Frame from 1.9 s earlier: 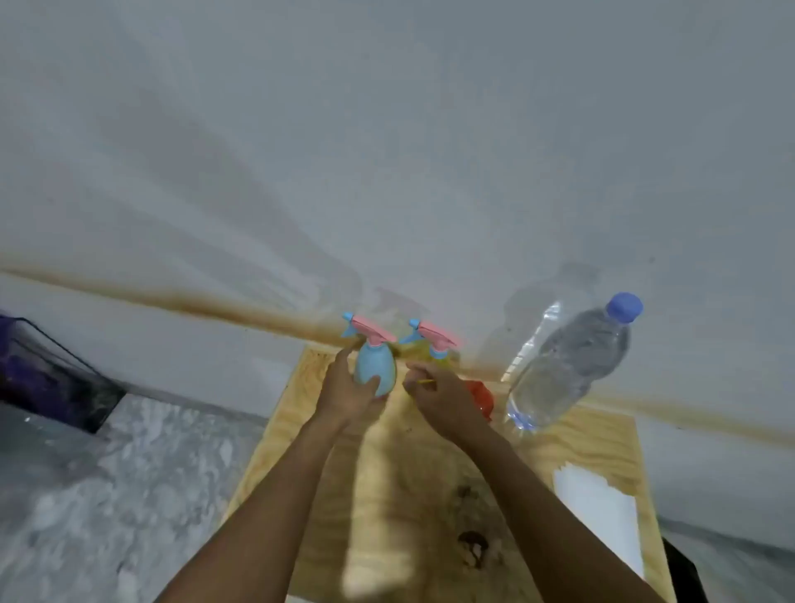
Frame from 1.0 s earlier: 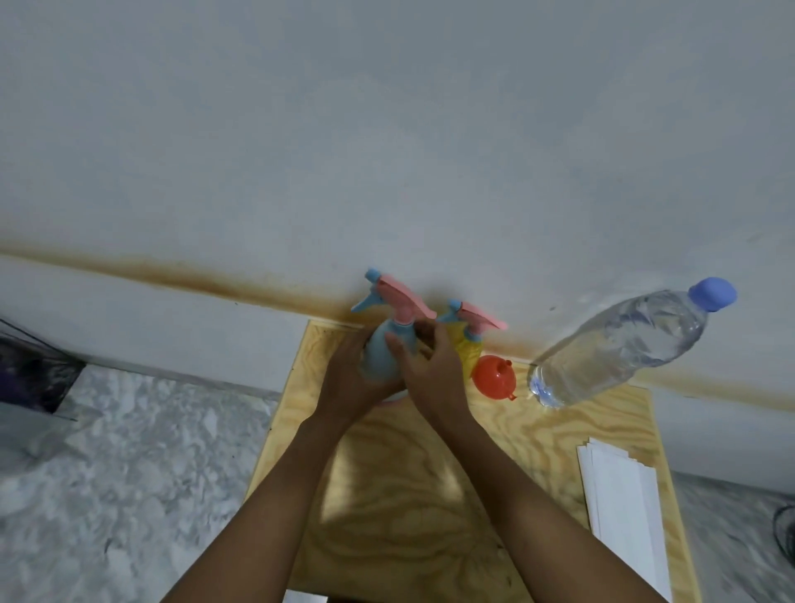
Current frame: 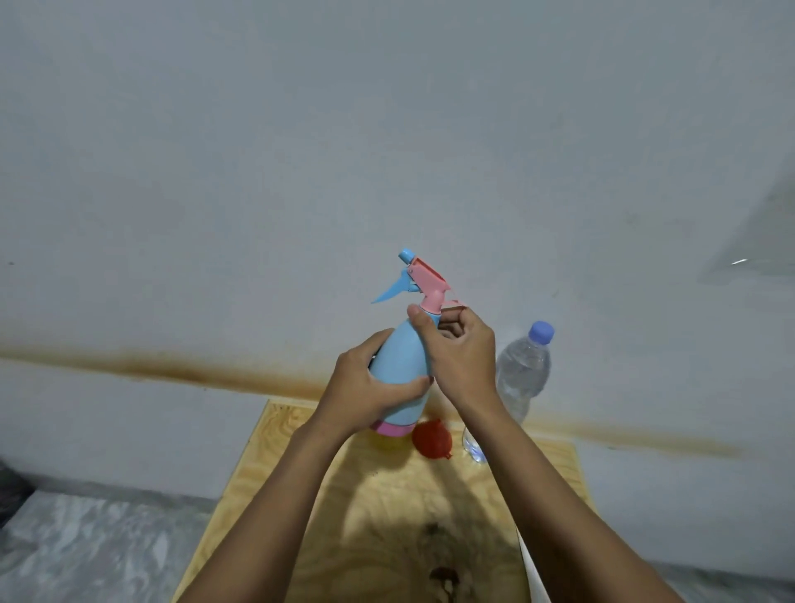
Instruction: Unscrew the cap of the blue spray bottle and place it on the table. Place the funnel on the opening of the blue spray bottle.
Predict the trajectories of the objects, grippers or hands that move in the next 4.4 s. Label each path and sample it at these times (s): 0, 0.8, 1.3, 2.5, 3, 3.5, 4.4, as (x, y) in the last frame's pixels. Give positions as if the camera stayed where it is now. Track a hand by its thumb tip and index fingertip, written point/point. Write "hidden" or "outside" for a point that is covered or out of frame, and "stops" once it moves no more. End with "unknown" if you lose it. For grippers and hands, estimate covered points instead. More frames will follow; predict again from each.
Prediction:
blue spray bottle body: (401, 373) (402, 389) (397, 383) (376, 395) (370, 445) (357, 472) (354, 485)
pink and blue spray head with tube: (424, 280) (429, 294) (416, 290) (413, 301) (477, 266) (424, 433) (407, 482)
left hand: (430, 380)/(412, 337) (424, 388)/(409, 353) (426, 386)/(408, 344) (404, 401)/(375, 359) (393, 464)/(368, 419) (376, 491)/(352, 452) (379, 504)/(350, 464)
right hand: (411, 308)/(426, 322) (414, 327)/(406, 329) (402, 313)/(410, 310) (388, 321)/(392, 322) (442, 283)/(443, 279) (406, 440)/(420, 436) (399, 487)/(414, 485)

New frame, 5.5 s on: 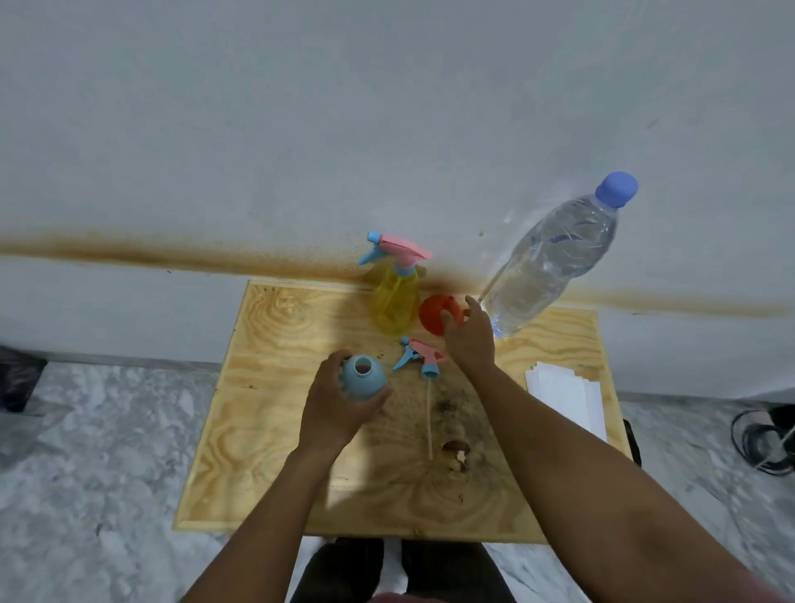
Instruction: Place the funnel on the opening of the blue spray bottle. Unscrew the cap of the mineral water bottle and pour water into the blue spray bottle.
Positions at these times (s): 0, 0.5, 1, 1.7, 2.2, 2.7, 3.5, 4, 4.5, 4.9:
red funnel: (440, 313) (446, 305) (399, 344) (359, 357) (370, 357) (367, 355) (374, 363) stops
clear plastic water bottle: (550, 261) (550, 261) (550, 261) (550, 261) (550, 261) (550, 261) (550, 261) (549, 263) (541, 275) (542, 346)
blue water bottle cap: (616, 189) (616, 189) (616, 189) (616, 189) (616, 189) (616, 189) (616, 189) (613, 189) (604, 207) (616, 284)
left hand: (391, 391)/(355, 356) (393, 390)/(354, 355) (364, 368)/(341, 323) (335, 336)/(335, 354) (339, 331)/(338, 372) (338, 338)/(344, 321) (413, 288)/(405, 263) (609, 281)/(559, 224) (597, 286)/(555, 236) (601, 361)/(552, 308)
right hand: (446, 310)/(466, 297) (461, 295)/(460, 292) (425, 304)/(413, 314) (388, 342)/(386, 332) (402, 339)/(395, 338) (398, 335)/(396, 330) (498, 302)/(494, 288) (610, 208)/(626, 181) (606, 218)/(614, 201) (622, 297)/(624, 274)

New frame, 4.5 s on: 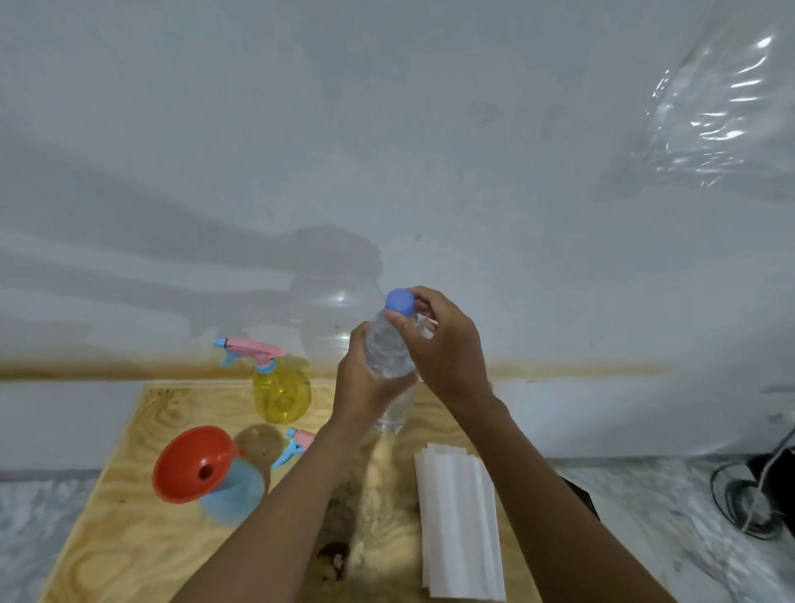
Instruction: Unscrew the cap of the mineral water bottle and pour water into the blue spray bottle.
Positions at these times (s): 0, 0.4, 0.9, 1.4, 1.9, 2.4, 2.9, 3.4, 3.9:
clear plastic water bottle: (391, 359) (381, 433) (380, 461) (380, 465) (383, 461) (384, 462) (383, 461) stops
blue water bottle cap: (399, 302) (387, 377) (383, 431) (380, 427) (380, 430) (382, 434) (376, 437) (419, 432) (405, 573)
left hand: (425, 369)/(385, 325) (416, 447)/(369, 397) (420, 493)/(373, 427) (409, 479)/(377, 426) (412, 479)/(374, 413) (411, 483)/(374, 416) (408, 483)/(375, 416) (413, 487)/(375, 418) (409, 485)/(372, 422)
right hand: (391, 314)/(406, 296) (375, 391)/(391, 366) (357, 423)/(390, 412) (364, 426)/(377, 394) (365, 422)/(393, 403) (359, 416)/(398, 400) (370, 448)/(370, 393) (415, 420)/(413, 375) (398, 564)/(400, 552)

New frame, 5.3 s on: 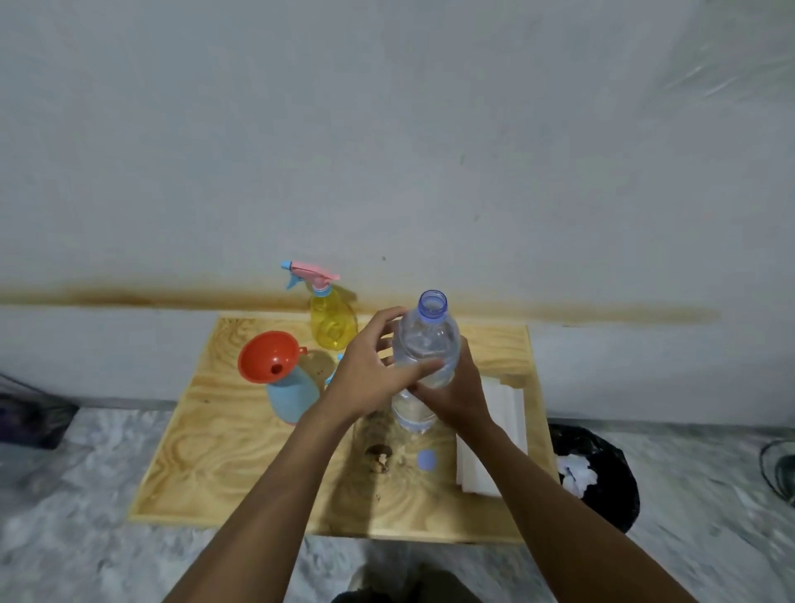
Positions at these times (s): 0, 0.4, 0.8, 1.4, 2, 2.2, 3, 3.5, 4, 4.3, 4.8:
clear plastic water bottle: (424, 362) (418, 344) (394, 366) (374, 432) (378, 440) stops
left hand: (438, 364)/(413, 313) (426, 339)/(399, 290) (304, 342)/(258, 304) (285, 380)/(254, 344) stops
right hand: (398, 378)/(431, 331) (394, 358)/(426, 296) (361, 361)/(379, 291) (323, 404)/(330, 340) (317, 403)/(316, 353) (312, 404)/(318, 354) (310, 407)/(312, 361) (309, 408)/(315, 365) (310, 408)/(313, 364) (310, 409)/(312, 369) (312, 408)/(308, 364)

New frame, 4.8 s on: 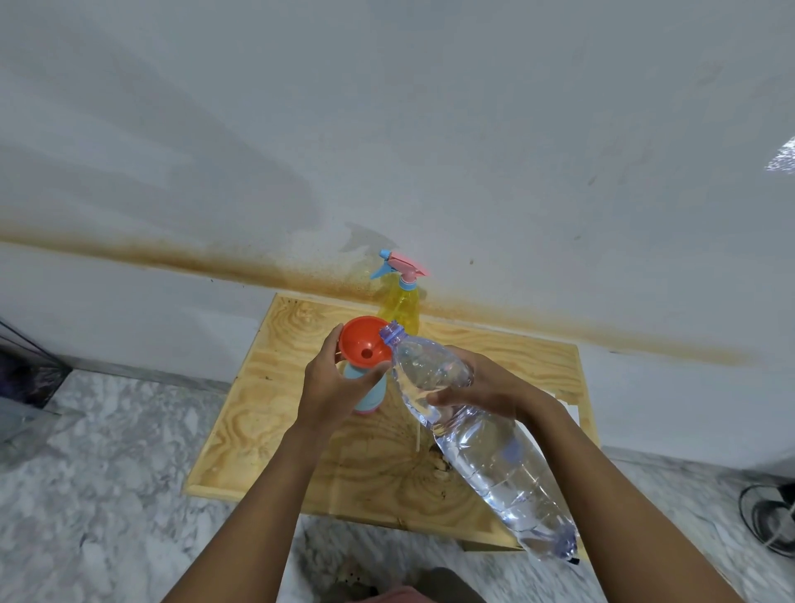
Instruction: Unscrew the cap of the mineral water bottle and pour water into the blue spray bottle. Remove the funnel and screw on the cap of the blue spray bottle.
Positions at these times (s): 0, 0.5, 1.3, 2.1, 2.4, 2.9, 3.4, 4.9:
red funnel: (365, 342) (367, 341) (365, 341) (365, 341) (365, 341) (365, 341) (365, 341) (416, 358)
clear plastic water bottle: (481, 440) (466, 420) (487, 381) (518, 349) (525, 355) stops
left hand: (391, 364)/(351, 324) (391, 364)/(349, 323) (451, 370)/(425, 306) (516, 381)/(509, 337) (528, 389)/(505, 343) (518, 393)/(501, 345) (394, 407)/(390, 404) (379, 366)/(365, 350)
right hand: (428, 398)/(417, 354) (420, 388)/(420, 329) (465, 360)/(495, 305) (500, 347)/(530, 306) (509, 355)/(536, 318) (511, 362)/(552, 325) (423, 405)/(436, 400) (438, 361)/(438, 349)

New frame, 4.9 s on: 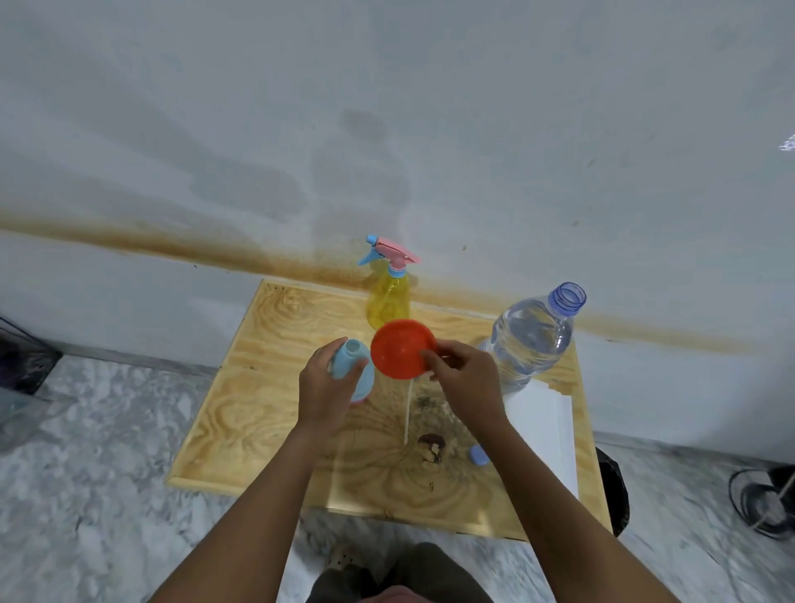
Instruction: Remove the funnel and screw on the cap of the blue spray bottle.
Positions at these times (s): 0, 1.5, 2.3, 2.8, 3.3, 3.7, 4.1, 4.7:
blue spray bottle body: (354, 369) (351, 369) (348, 366) (348, 367) (347, 366) (355, 358) (363, 346) (370, 339)
pink and blue spray head with tube: hidden (405, 351) (423, 287) (380, 291) (355, 327) (364, 296) (368, 255) (395, 242)
red funnel: (402, 349) (415, 416) stops
left hand: (365, 357)/(351, 340) (365, 363)/(347, 344) (364, 365)/(345, 342) (367, 363)/(347, 342) (372, 367)/(355, 343) (386, 365)/(353, 333) (390, 341)/(370, 306) (398, 333)/(376, 285)
right hand: (425, 353)/(426, 341) (402, 354)/(412, 348) (416, 293)/(429, 282) (373, 303)/(384, 288) (352, 334)/(366, 315) (359, 315)/(362, 298) (379, 292)/(380, 286) (382, 285)/(378, 263)

